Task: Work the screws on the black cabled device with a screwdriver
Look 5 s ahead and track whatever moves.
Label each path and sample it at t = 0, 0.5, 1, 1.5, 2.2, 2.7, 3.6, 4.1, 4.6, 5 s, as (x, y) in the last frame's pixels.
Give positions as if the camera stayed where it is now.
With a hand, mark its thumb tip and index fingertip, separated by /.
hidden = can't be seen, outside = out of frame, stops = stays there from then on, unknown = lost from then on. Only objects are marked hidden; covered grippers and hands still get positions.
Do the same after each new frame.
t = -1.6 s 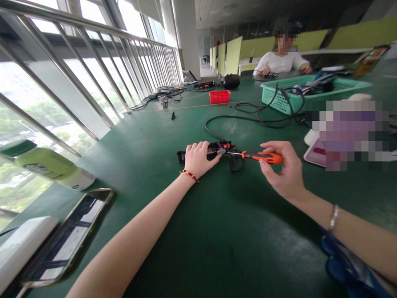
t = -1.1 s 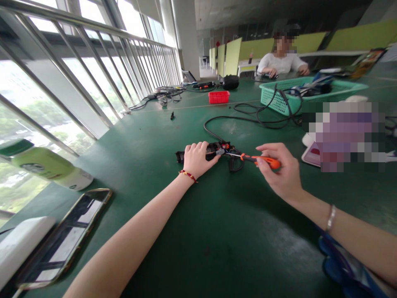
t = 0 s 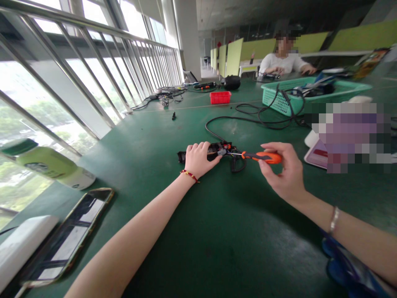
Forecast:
right hand: (261, 162)/(262, 149) (259, 164)/(261, 150) (256, 164)/(258, 157) (255, 164)/(256, 159) (256, 162)/(258, 157) (257, 162)/(259, 152) (258, 162)/(261, 149) (257, 161)/(257, 154) (259, 162)/(263, 148) (260, 161)/(266, 145)

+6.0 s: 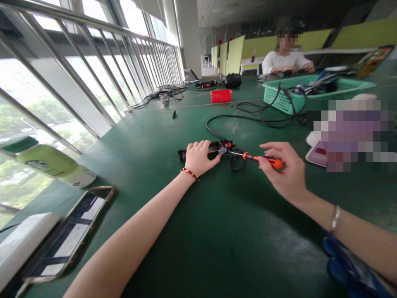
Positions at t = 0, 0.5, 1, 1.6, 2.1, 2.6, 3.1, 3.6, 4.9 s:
left hand: (219, 155)/(211, 148) (219, 155)/(211, 148) (220, 155)/(211, 148) (220, 155)/(212, 148) (219, 155)/(212, 148) (220, 155)/(211, 148) (219, 155)/(211, 148) (219, 155)/(210, 148) (211, 156)/(211, 148)
right hand: (259, 160)/(261, 150) (262, 160)/(268, 143) (257, 161)/(259, 152) (260, 163)/(258, 155) (259, 164)/(252, 164) (256, 164)/(250, 163) (257, 159)/(251, 158) (256, 163)/(257, 153) (253, 168)/(252, 161)

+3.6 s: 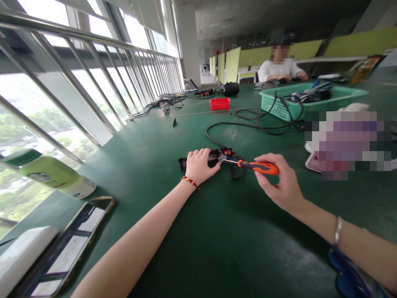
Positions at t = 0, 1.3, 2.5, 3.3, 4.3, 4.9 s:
orange and black screwdriver: (252, 166) (253, 175) (242, 185) (246, 174) (250, 165) (250, 164)
black cabled device: (209, 160) (209, 160) (146, 152) (123, 149) (217, 162) (217, 162)
left hand: (220, 163)/(211, 156) (212, 164)/(211, 156) (159, 154)/(150, 151) (130, 148)/(127, 140) (168, 144)/(172, 137) (145, 157)/(152, 157)
right hand: (257, 173)/(257, 162) (254, 177)/(253, 170) (241, 197)/(231, 189) (243, 184)/(237, 177) (248, 174)/(243, 163) (249, 175)/(243, 164)

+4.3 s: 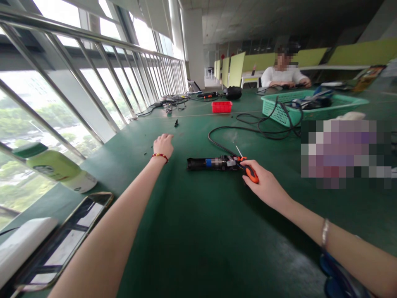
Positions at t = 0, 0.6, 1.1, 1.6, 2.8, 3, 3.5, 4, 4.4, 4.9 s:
left hand: (169, 144)/(173, 137) (146, 155)/(153, 156) (154, 183)/(159, 188) (229, 190)/(229, 193) (224, 161)/(228, 161) (224, 162)/(228, 163) (224, 163)/(229, 164) (221, 177)/(226, 177) (227, 187)/(227, 190) (232, 164)/(234, 164)

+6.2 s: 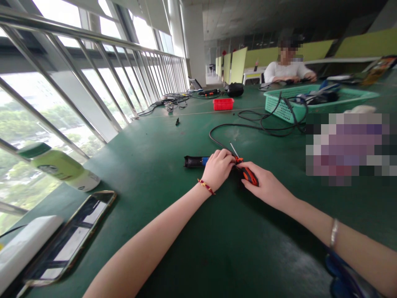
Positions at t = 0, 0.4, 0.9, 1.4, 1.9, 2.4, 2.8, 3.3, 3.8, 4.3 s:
orange and black screwdriver: (244, 169) (245, 169) (246, 167) (247, 167) (266, 167) (263, 169) (261, 168) (262, 167) (258, 172) (257, 171)
left hand: (233, 163)/(234, 162) (232, 162)/(234, 161) (232, 163)/(233, 161) (231, 166)/(233, 164) (227, 167)/(231, 151) (227, 169)/(221, 155) stops
right hand: (244, 181)/(236, 169) (244, 181)/(236, 168) (243, 178)/(239, 165) (244, 177)/(240, 162) (260, 169)/(256, 166) (259, 170)/(262, 168) (264, 169)/(258, 166) (264, 173)/(269, 161) (260, 180)/(265, 162) (258, 177)/(262, 163)

